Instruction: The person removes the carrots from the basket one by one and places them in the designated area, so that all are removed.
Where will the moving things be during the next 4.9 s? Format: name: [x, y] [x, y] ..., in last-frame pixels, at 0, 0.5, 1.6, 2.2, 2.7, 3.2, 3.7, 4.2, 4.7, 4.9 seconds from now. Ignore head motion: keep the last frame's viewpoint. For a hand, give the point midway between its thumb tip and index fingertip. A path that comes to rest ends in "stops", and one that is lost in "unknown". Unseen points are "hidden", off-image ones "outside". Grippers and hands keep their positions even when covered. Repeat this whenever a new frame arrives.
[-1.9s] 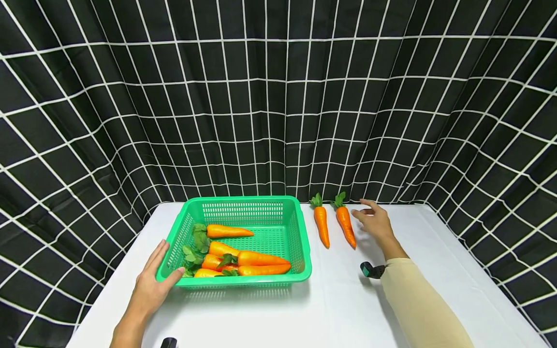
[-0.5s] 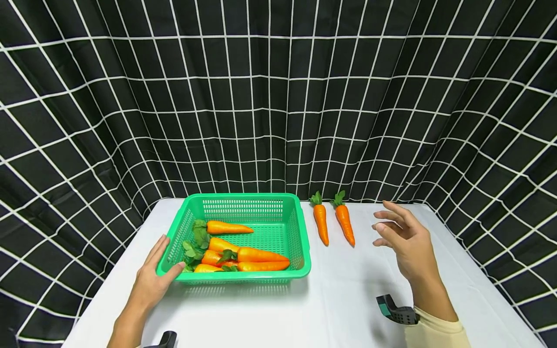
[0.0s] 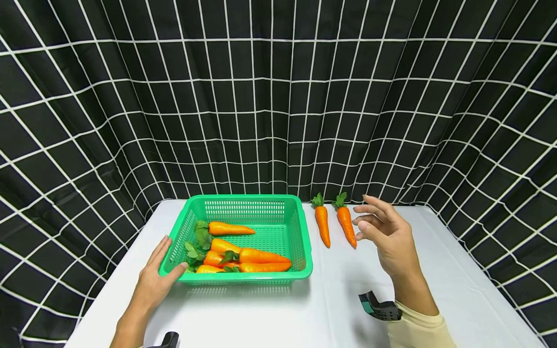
right hand: [367, 210] [335, 204] [282, 199] [269, 200] [262, 199] [254, 215] [252, 240] [255, 254] stops

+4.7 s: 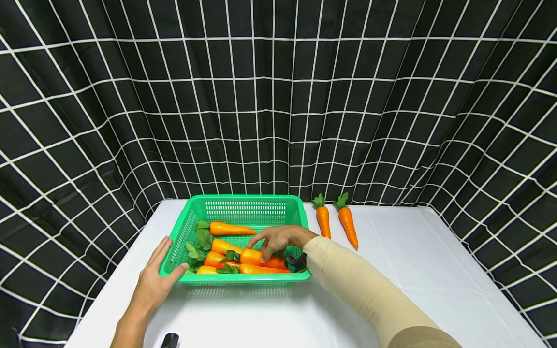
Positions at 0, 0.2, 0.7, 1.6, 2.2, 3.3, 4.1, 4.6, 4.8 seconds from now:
orange carrot with green leaves: [260, 259] [260, 258] [255, 247] [260, 212] [271, 211] [309, 220] [342, 215] [358, 215] [366, 214]
right hand: [260, 257] [258, 255] [254, 242] [263, 201] [276, 198] [316, 208] [349, 202] [364, 203] [373, 201]

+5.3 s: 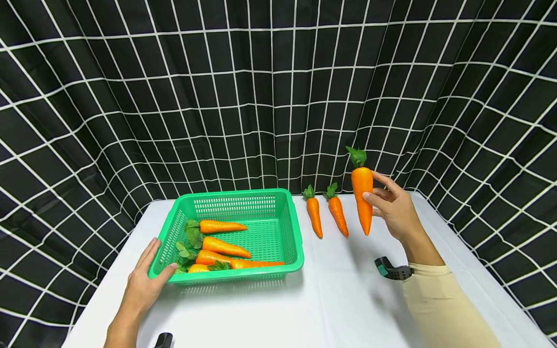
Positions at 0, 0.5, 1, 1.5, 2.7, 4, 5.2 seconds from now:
orange carrot with green leaves: [363, 195] [369, 197] [372, 197] [368, 202] [365, 213] [361, 214] [358, 215]
right hand: [372, 183] [376, 185] [379, 186] [376, 193] [372, 205] [368, 207] [403, 198]

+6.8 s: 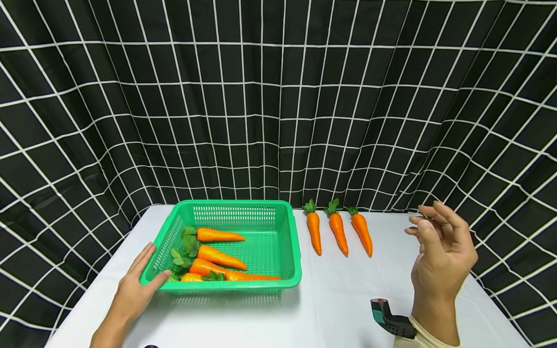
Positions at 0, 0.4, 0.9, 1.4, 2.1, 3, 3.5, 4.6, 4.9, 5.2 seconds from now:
right hand: [435, 213] [429, 215] [404, 214] [350, 217] [291, 202] [249, 202] [239, 210] [238, 270] [243, 276] [246, 277]

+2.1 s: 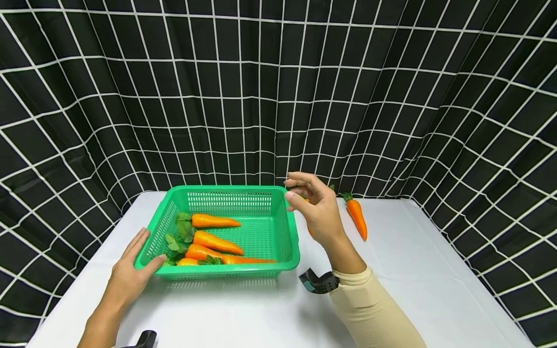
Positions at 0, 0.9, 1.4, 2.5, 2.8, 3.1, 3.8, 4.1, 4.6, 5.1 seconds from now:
orange carrot with green leaves: [245, 261] [245, 261] [245, 261] [245, 261] [243, 262] [243, 262] [242, 249] [243, 235] [246, 217] [264, 211]
right hand: [293, 186] [247, 187] [236, 196] [235, 257] [240, 263] [244, 263] [240, 245] [240, 229] [247, 208] [266, 197]

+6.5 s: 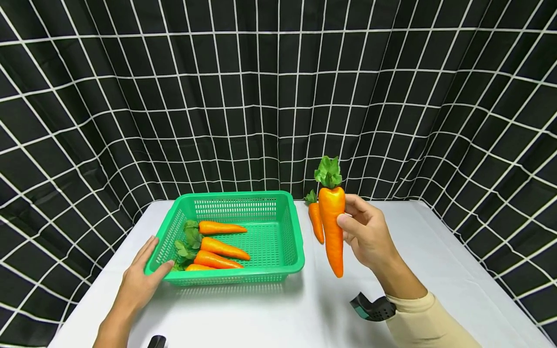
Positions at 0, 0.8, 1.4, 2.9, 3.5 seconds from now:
orange carrot with green leaves: [332, 226] [373, 218] [398, 199] [391, 209] [385, 220]
right hand: [340, 209] [382, 197] [408, 180] [398, 197] [392, 209]

